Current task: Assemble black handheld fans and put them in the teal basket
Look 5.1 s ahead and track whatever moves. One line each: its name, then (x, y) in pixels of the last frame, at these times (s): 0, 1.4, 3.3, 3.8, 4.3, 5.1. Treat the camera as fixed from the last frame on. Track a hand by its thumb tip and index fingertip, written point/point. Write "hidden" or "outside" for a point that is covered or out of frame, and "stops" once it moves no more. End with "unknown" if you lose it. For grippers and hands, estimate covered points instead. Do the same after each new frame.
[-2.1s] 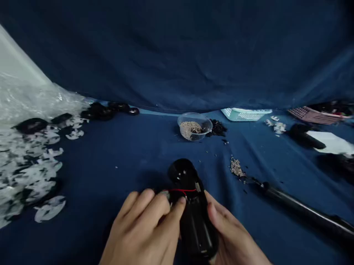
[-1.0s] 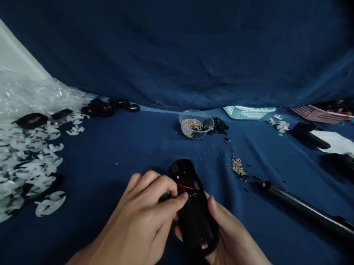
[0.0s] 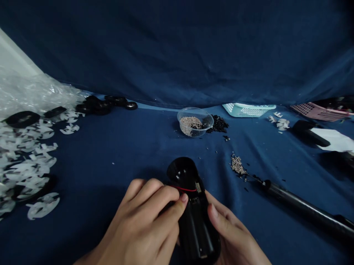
black fan housing half with battery compartment and red wires: (194, 211) (190, 216) (186, 234) (189, 208) (195, 212) (183, 227)
black fan housing half with motor: hidden (155, 205) hidden (157, 229) (147, 210) (141, 191)
left hand: (173, 204)/(193, 206) (166, 207)/(165, 197) (160, 194)/(177, 196) (167, 196)/(163, 179) (157, 203)/(156, 167) (150, 225)/(181, 212)
right hand: (205, 204)/(186, 185) (178, 228)/(215, 184) unknown

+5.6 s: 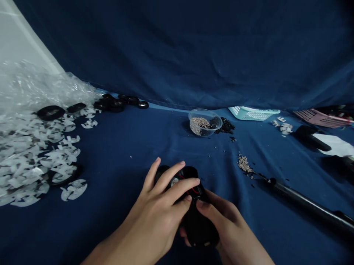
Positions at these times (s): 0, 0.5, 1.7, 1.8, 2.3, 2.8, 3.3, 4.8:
black fan housing half with battery compartment and red wires: (197, 210) (196, 207) (189, 218) (189, 218) (189, 218) (188, 216) (188, 215) (191, 216)
black fan housing half with motor: (164, 177) (164, 198) (167, 223) (167, 224) (167, 224) (166, 225) (165, 226) (168, 228)
left hand: (178, 205)/(197, 204) (174, 195)/(170, 177) outside/(183, 166) outside/(183, 168) (188, 264)/(182, 166) (190, 246)/(186, 164) (191, 255)/(184, 165) (192, 245)/(190, 168)
right hand: (197, 194)/(185, 194) (195, 202)/(194, 183) (191, 212)/(190, 185) (191, 212)/(190, 185) (191, 212)/(189, 186) (190, 215)/(188, 184) (192, 218)/(191, 186) (193, 216)/(196, 189)

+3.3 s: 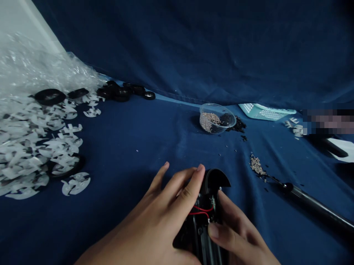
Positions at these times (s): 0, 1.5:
left hand: outside/(208, 165) (211, 256)/(213, 169)

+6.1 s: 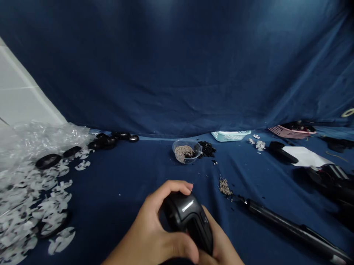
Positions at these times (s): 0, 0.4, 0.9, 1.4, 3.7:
black fan housing half with battery compartment and red wires: (194, 219) (184, 222) (179, 224) (186, 211) (198, 220)
black fan housing half with motor: (174, 217) (173, 226) (168, 228) (179, 213) hidden
left hand: (199, 248)/(190, 194) (159, 194)/(184, 199) (156, 192)/(179, 200) (155, 168)/(170, 171) (203, 197)/(199, 195)
right hand: (191, 251)/(183, 208) (189, 259)/(175, 209) (178, 255)/(167, 208) (192, 213)/(184, 214) (249, 225)/(247, 212)

